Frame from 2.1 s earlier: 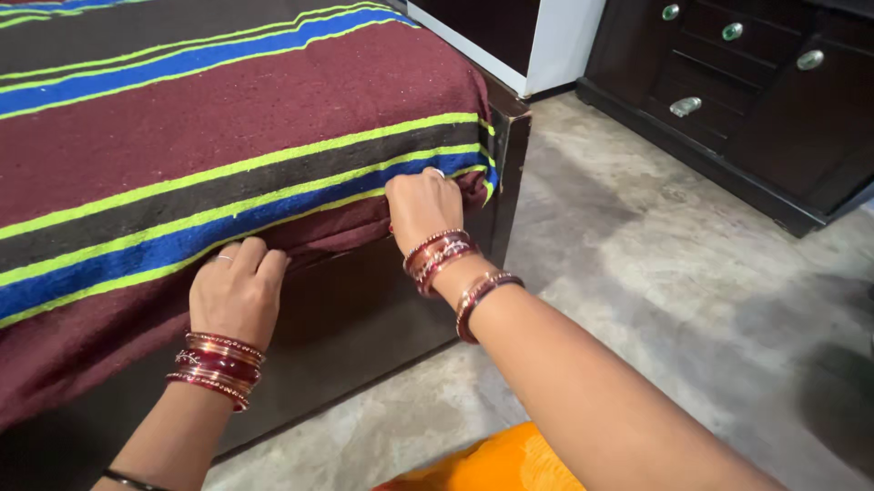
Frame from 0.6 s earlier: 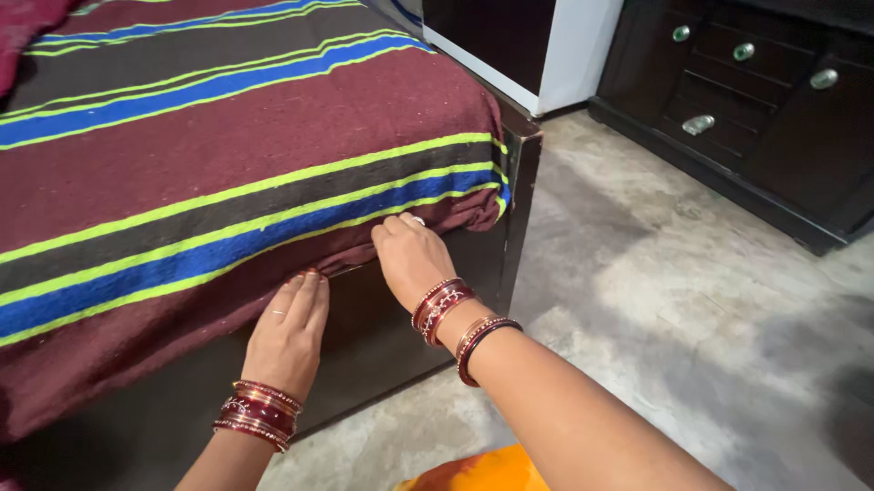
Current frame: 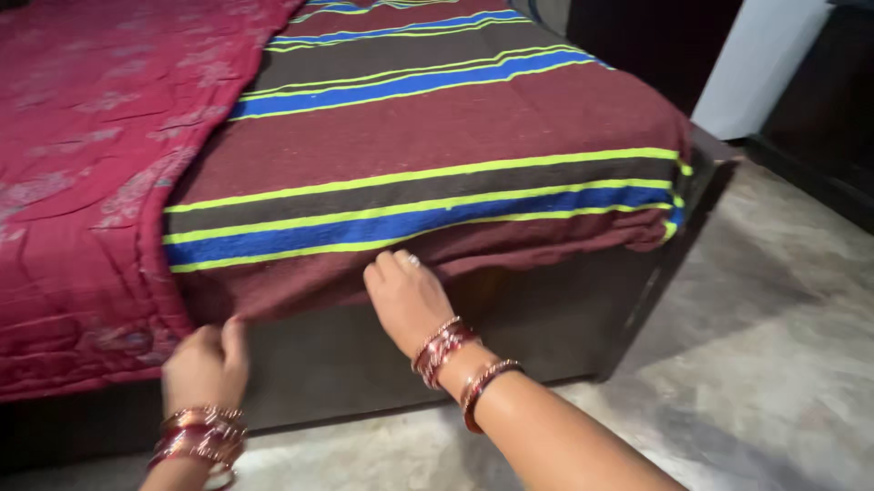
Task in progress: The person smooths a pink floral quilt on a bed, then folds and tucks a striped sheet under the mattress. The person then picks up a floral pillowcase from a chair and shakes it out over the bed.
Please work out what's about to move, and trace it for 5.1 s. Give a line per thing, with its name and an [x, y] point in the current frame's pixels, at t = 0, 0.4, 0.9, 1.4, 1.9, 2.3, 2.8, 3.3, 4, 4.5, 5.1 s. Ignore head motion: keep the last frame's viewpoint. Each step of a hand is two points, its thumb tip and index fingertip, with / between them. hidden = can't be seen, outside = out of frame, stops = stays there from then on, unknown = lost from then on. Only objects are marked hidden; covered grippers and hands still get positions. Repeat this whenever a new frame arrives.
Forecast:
maroon striped sheet: [423, 143] [419, 142] [425, 139] [416, 144] [420, 141] [443, 141] [453, 135] [479, 128] [451, 89] [419, 105] [421, 111]
left hand: [242, 313]/[226, 335] [239, 288]/[263, 305] [243, 313]/[287, 313] [378, 259]/[401, 295] [420, 268]/[448, 295] [432, 280]/[460, 312] [484, 263]/[504, 302] [504, 245]/[524, 274] [453, 126]/[430, 133] [429, 132]/[395, 108] [296, 139]/[263, 125]
right hand: [382, 285]/[380, 285] [357, 310]/[370, 275] [371, 305]/[373, 303] [481, 239]/[458, 278] [553, 251]/[522, 280] [568, 246]/[543, 273] [632, 300]/[608, 319] [603, 233]/[588, 268] [533, 107]/[565, 77] [467, 135]/[478, 107] [450, 121]/[468, 94]

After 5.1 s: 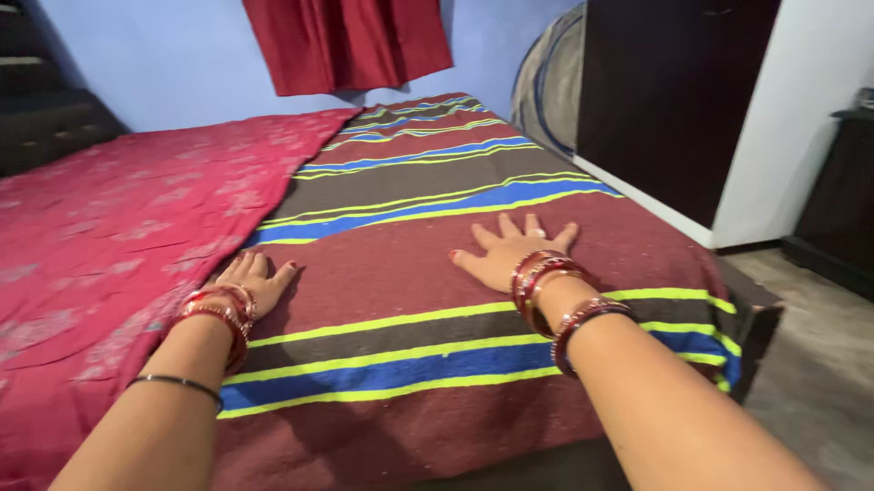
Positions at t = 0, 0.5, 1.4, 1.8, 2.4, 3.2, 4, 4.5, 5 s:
maroon striped sheet: [430, 239] [426, 230] [431, 236] [447, 59] stops
left hand: [306, 267]/[278, 252] [214, 299]/[187, 327] [199, 370]/[195, 374] outside/[166, 454] outside outside outside outside outside
right hand: [456, 254]/[476, 224] [471, 249]/[487, 230] [216, 376]/[190, 346] [245, 445]/[212, 434] outside outside outside outside outside

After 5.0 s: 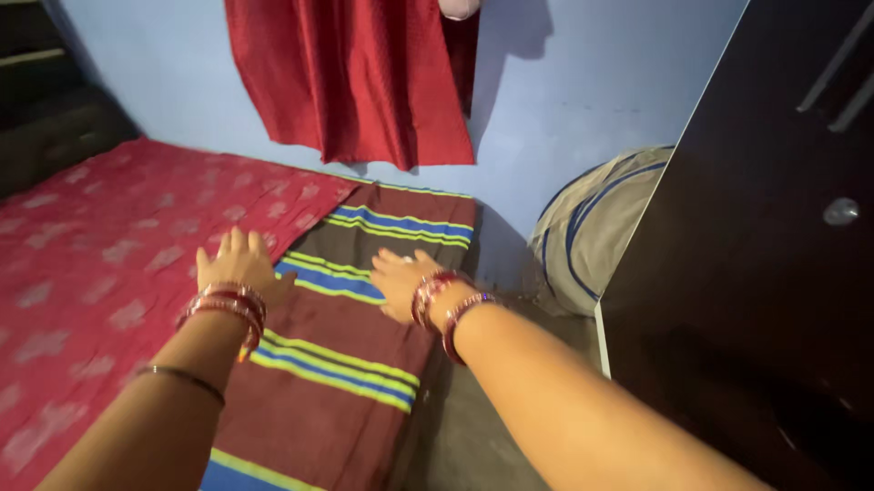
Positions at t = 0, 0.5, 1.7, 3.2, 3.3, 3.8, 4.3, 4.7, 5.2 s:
maroon striped sheet: [348, 334] [348, 334] [377, 265] [410, 213] [410, 210] [393, 215] stops
left hand: [290, 278]/[252, 238] [363, 259]/[323, 236] [382, 300]/[370, 286] [417, 217]/[408, 205] [421, 209]/[416, 197] [422, 204]/[422, 196] [389, 209]/[376, 199] [391, 201]/[379, 194] [409, 211]/[403, 198]
right hand: [386, 307]/[375, 274] [436, 259]/[434, 241] [401, 322]/[384, 312] [428, 208]/[431, 195] [425, 207]/[432, 193] [424, 207]/[432, 206] [415, 202]/[417, 202] [407, 205]/[418, 203] [415, 207]/[416, 190]

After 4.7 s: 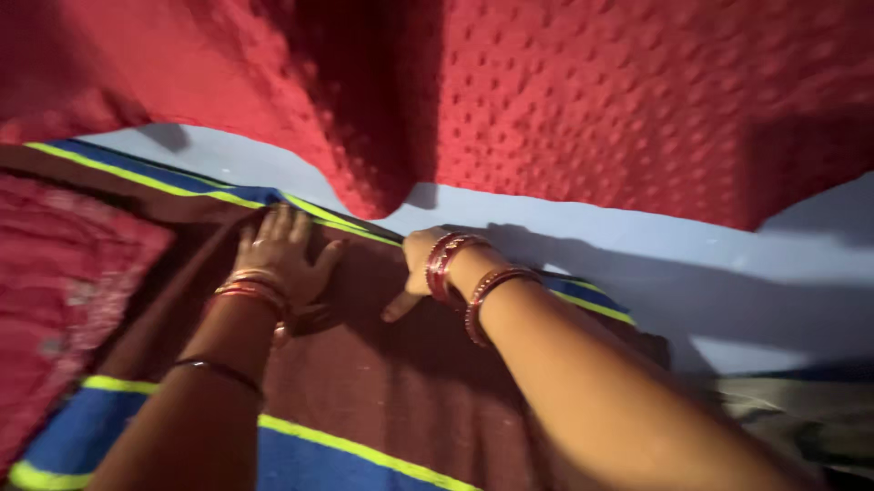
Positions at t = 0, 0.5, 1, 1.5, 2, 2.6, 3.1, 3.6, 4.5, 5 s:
maroon striped sheet: [321, 355] [308, 380] [413, 379] [298, 429] outside outside outside [311, 431] [37, 401] [44, 349]
pink floral quilt: [61, 286] [61, 286] [61, 286] [61, 286] [61, 286] [61, 286] [61, 286] outside hidden outside
left hand: [335, 249]/[295, 208] [394, 313]/[376, 255] [568, 315]/[533, 264] [553, 358]/[517, 300] outside outside outside outside outside outside
right hand: [387, 326]/[428, 280] [419, 324]/[422, 255] [562, 361]/[568, 281] [551, 344]/[551, 288] [391, 393]/[389, 353] outside outside outside/[25, 473] outside outside

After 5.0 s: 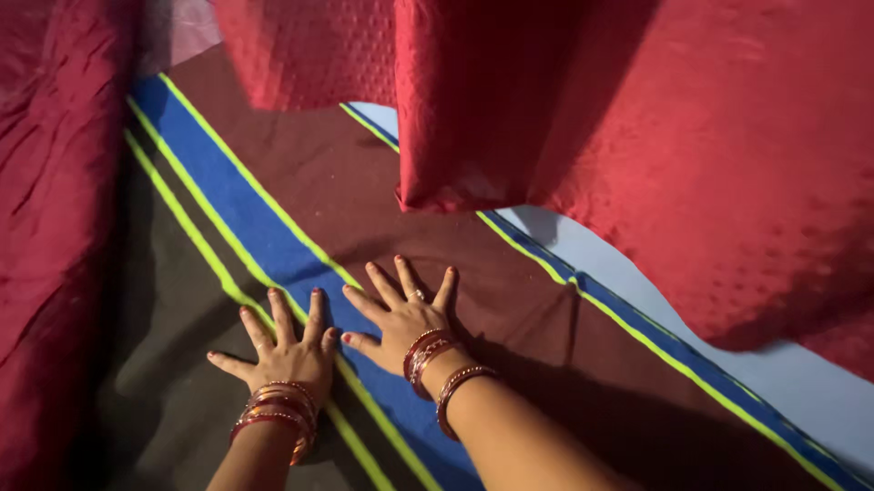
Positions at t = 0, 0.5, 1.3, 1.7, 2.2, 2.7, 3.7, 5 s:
maroon striped sheet: [369, 314] [331, 274] [317, 251] [339, 281] [332, 236] [310, 239] [441, 311] [482, 359]
left hand: [333, 333]/[314, 292] [323, 284]/[291, 245] [324, 284]/[303, 245] [320, 275]/[283, 236] [316, 207]/[294, 183] [305, 253]/[253, 218] [445, 373]/[410, 325] outside
right hand: [347, 340]/[347, 288] [337, 275]/[311, 249] [344, 165]/[346, 137] [337, 267]/[334, 226] [334, 272]/[322, 190] [335, 263]/[315, 175] [504, 315]/[504, 273] outside

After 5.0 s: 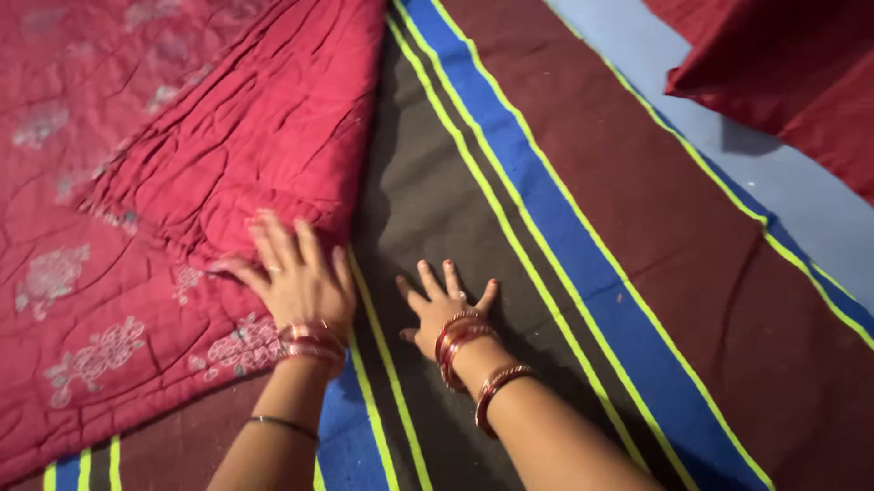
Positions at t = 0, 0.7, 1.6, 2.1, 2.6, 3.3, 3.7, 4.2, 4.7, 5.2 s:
pink floral quilt: [171, 205] [263, 142] [333, 127] [314, 106] [409, 107] [406, 126] [27, 221] stops
left hand: [335, 254]/[292, 226] [424, 305]/[448, 251] [459, 297]/[464, 280] [434, 188]/[409, 197] [574, 193]/[594, 115] [536, 230]/[558, 197] [560, 252]/[526, 201] outside unknown
right hand: [403, 335]/[399, 278] [480, 141]/[483, 147] [501, 271]/[461, 233] [486, 241]/[494, 174] [630, 161]/[646, 138] [596, 222]/[607, 186] [629, 271]/[618, 227] [518, 163]/[469, 25] unknown

